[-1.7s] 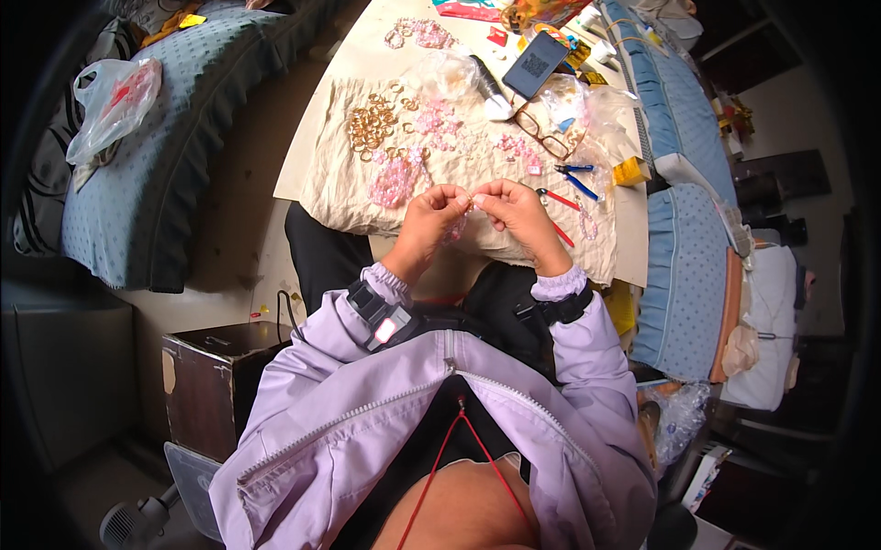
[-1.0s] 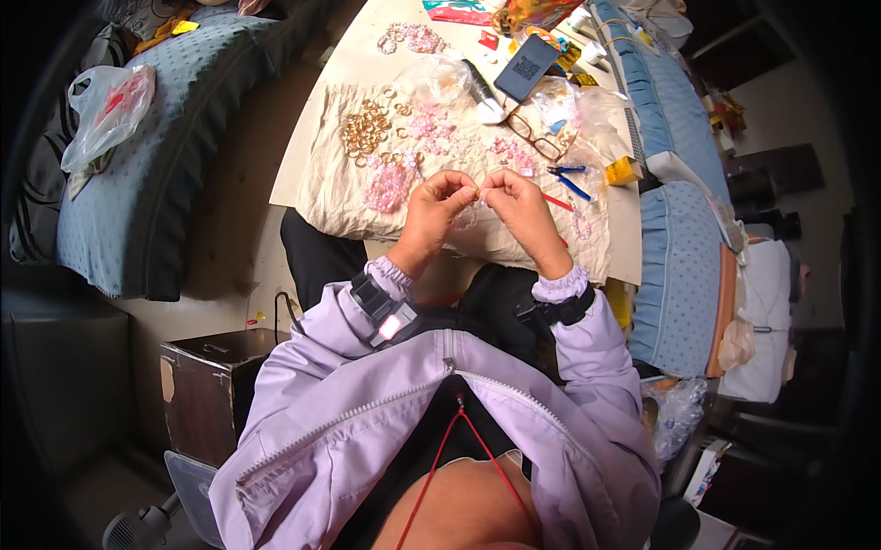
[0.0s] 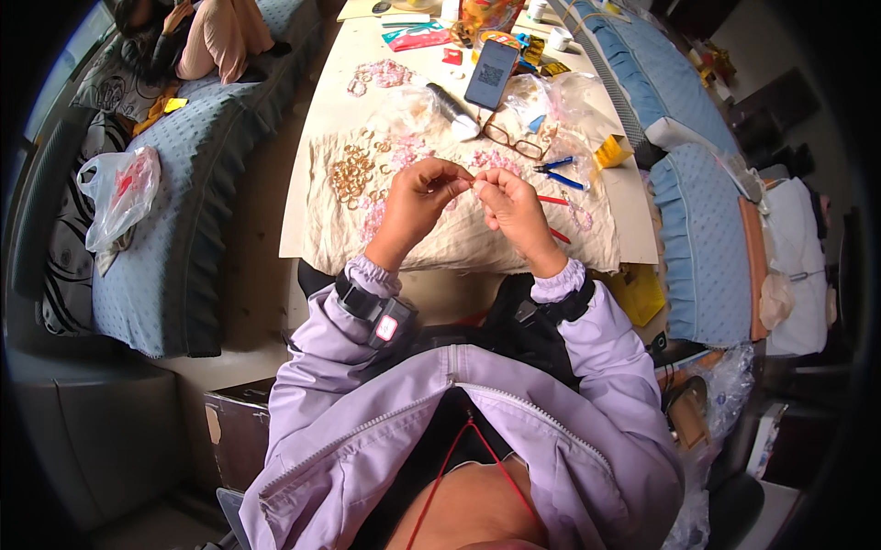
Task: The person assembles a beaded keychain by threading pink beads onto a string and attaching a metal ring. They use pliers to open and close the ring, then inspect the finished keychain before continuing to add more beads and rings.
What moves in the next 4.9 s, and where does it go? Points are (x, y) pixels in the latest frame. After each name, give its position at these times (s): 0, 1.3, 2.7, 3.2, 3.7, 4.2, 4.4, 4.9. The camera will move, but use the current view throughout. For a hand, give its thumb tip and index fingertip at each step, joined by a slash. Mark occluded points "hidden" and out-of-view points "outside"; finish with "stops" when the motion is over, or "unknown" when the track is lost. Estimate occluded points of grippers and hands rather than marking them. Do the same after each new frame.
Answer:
pink beaded keychain with gold ring: (475, 186) (468, 171) (457, 203) (460, 208) (463, 239) stops
left hand: (465, 183)/(464, 180) (459, 159)/(458, 158) (454, 179)/(454, 179) (458, 195)/(467, 195) (459, 220)/(466, 232) (461, 219)/(468, 226) stops
right hand: (476, 184)/(472, 188) (470, 182)/(470, 181) (470, 187)/(475, 179) (472, 196)/(476, 189) (469, 221)/(473, 209) (471, 219)/(478, 206) (472, 220)/(479, 208) (515, 208)/(524, 185)

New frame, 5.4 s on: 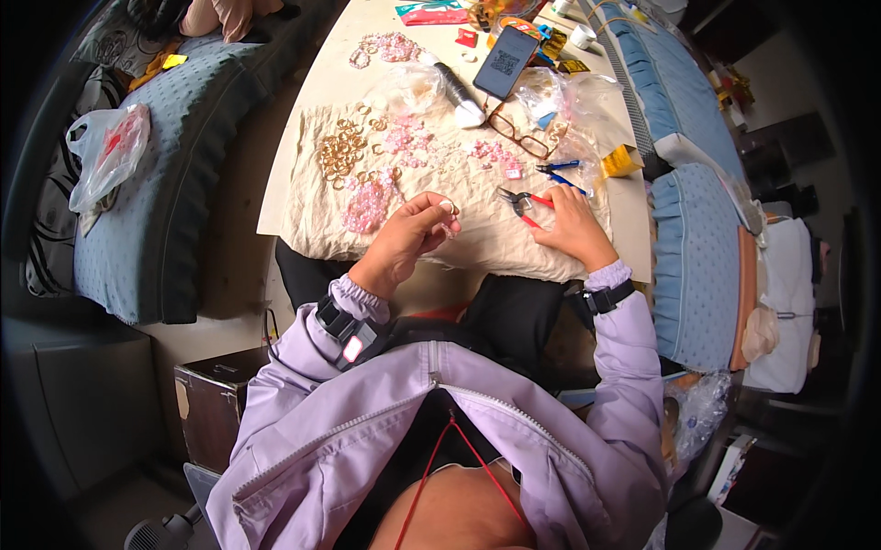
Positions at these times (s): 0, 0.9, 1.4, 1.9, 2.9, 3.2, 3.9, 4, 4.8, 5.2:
pink beaded keychain with gold ring: (449, 220) (446, 217) (451, 217) (453, 218) (457, 217) (455, 218) (446, 211) (445, 209) (440, 204) (442, 198)
red-handled pliers: (529, 208) (534, 218) (495, 228) (492, 231) (495, 232) (497, 234) (490, 226) (490, 225) (493, 221) (512, 210)
left hand: (448, 208)/(449, 210) (441, 201)/(442, 207) (446, 204)/(451, 210) (447, 207)/(453, 212) (455, 213)/(460, 209) (455, 210)/(463, 211) (445, 206)/(449, 200) (443, 205)/(448, 199) (436, 198)/(440, 199) (432, 195)/(439, 192)
right hand: (538, 227)/(549, 197) (543, 246)/(536, 205) (525, 250)/(509, 197) (518, 253)/(510, 205) (518, 257)/(512, 201) (519, 256)/(511, 204) (513, 252)/(505, 197) (513, 252)/(504, 197) (510, 247)/(502, 193) (523, 243)/(521, 185)

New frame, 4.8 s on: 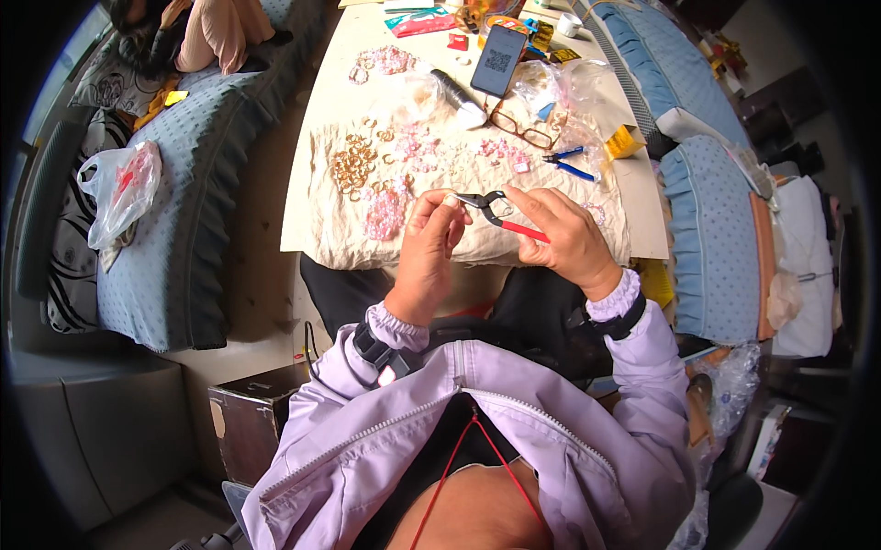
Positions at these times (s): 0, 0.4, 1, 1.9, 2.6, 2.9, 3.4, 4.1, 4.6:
pink beaded keychain with gold ring: (453, 203) (455, 197) (467, 202) (472, 215) (485, 211) (488, 192) (491, 198) (482, 202) (473, 180)
red-handled pliers: (504, 212) (520, 199) (524, 200) hidden (529, 217) stops
left hand: (449, 198)/(453, 199) (444, 195)/(451, 192) (460, 198)/(474, 193) (472, 189)/(479, 169) (465, 208)/(485, 182) (470, 230)/(476, 176) (487, 208)/(493, 180) (476, 213)/(493, 195) (482, 206)/(470, 158)
right hand: (525, 237)/(511, 186) (537, 231)/(527, 175) (540, 225)/(535, 178) (486, 203)/(468, 185) (501, 184)/(503, 173) (503, 171)/(509, 165) (504, 171)/(514, 164) (493, 175)/(497, 168) (486, 171)/(493, 163)

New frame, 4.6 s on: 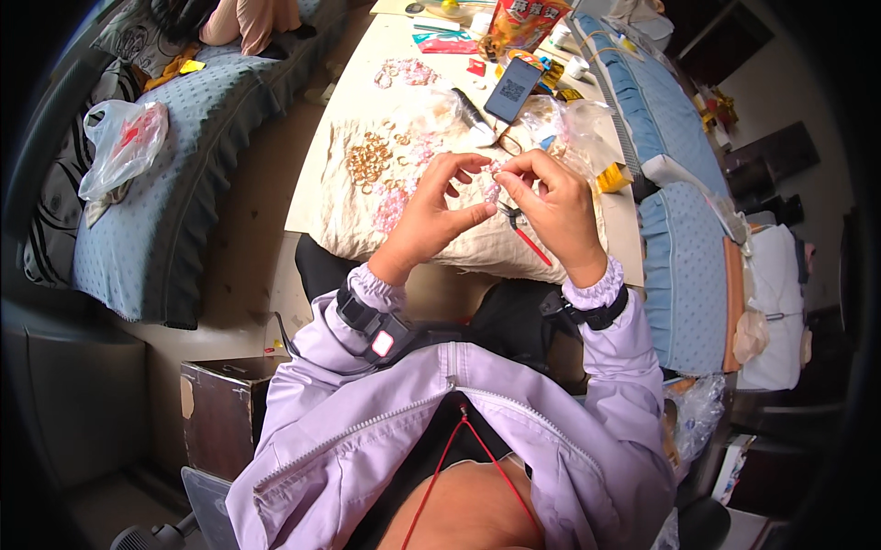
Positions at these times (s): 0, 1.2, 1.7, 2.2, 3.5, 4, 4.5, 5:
pink beaded keychain with gold ring: (490, 186) (490, 223) (496, 199) (505, 195) (401, 202) (417, 204) stops
left hand: (493, 210)/(487, 167) (497, 210)/(500, 209) (499, 217)/(500, 194) (500, 222)/(499, 184) (368, 203)/(371, 187) (409, 215)/(406, 195) (400, 207)/(401, 191) (392, 165)/(393, 157)
right hand: (504, 179)/(511, 173) (511, 206)/(513, 196) (517, 185)/(528, 182) (525, 174)/(538, 176) (410, 182)/(415, 177) (445, 150)/(451, 146) (473, 143)/(476, 137) (517, 196)/(516, 192)

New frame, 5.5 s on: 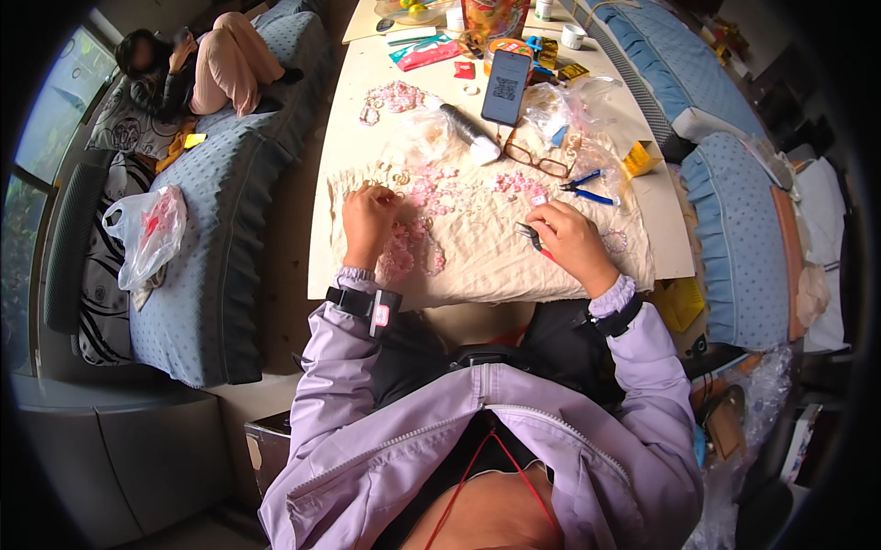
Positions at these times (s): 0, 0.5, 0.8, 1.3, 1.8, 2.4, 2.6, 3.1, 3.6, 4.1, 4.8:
gold key ring: hidden (406, 208) (445, 240) (468, 265) (374, 195) hidden hidden hidden hidden hidden hidden
pale pink bead loop: hidden hidden hidden hidden (413, 100) (413, 100) (413, 103) (428, 72) (444, 214) (458, 280) (470, 272)
left hand: (393, 198)/(387, 197) (405, 211)/(400, 213) (447, 242)/(437, 247) (472, 265)/(473, 258) (394, 196)/(394, 194) (394, 200)/(393, 193) (393, 202)/(394, 192) (368, 187)/(372, 175) (415, 204)/(437, 189) (449, 253)/(470, 249) (458, 259)/(487, 260)
right hand: (535, 224)/(534, 220) (514, 224)/(515, 221) (509, 229)/(511, 226) (529, 220)/(529, 215) (486, 211)/(489, 206) (407, 108)/(405, 99) (411, 110)/(410, 103) (431, 67)/(420, 64) (485, 237)/(454, 211) (499, 306)/(484, 288) (490, 251)/(480, 248)

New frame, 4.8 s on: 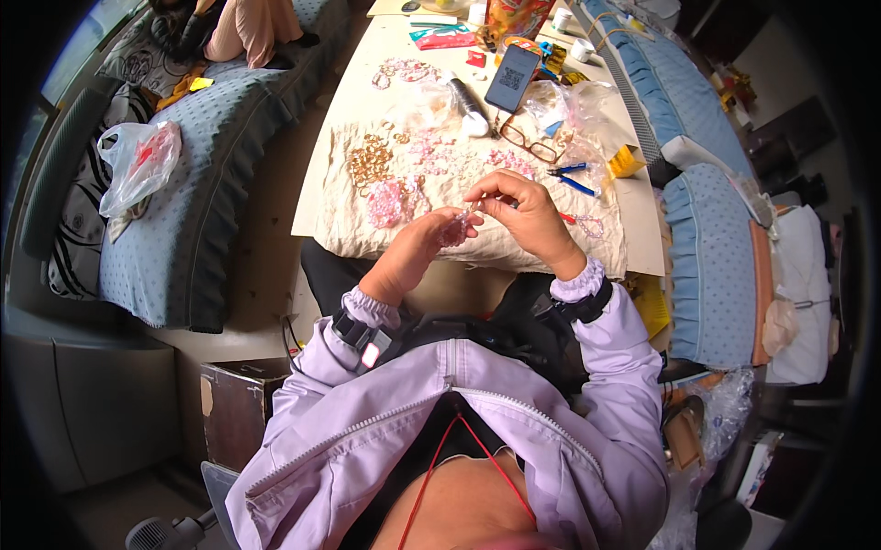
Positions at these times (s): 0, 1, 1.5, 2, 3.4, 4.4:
pale pink bead loop: (456, 227) (464, 232) (443, 260) (452, 255) (449, 241) (444, 236)
small pink charm: hidden hidden hidden hidden (488, 161) (491, 206)
left hand: (447, 211)/(473, 218) (463, 218)/(479, 220) (459, 237)/(459, 239) (459, 233)/(457, 236) (450, 211)/(449, 219) (439, 204)/(446, 213)
right hand: (480, 204)/(470, 199) (480, 214)/(470, 208) (465, 226)/(458, 222) (457, 222)/(462, 220) (488, 164)/(492, 155) (491, 204)/(497, 201)

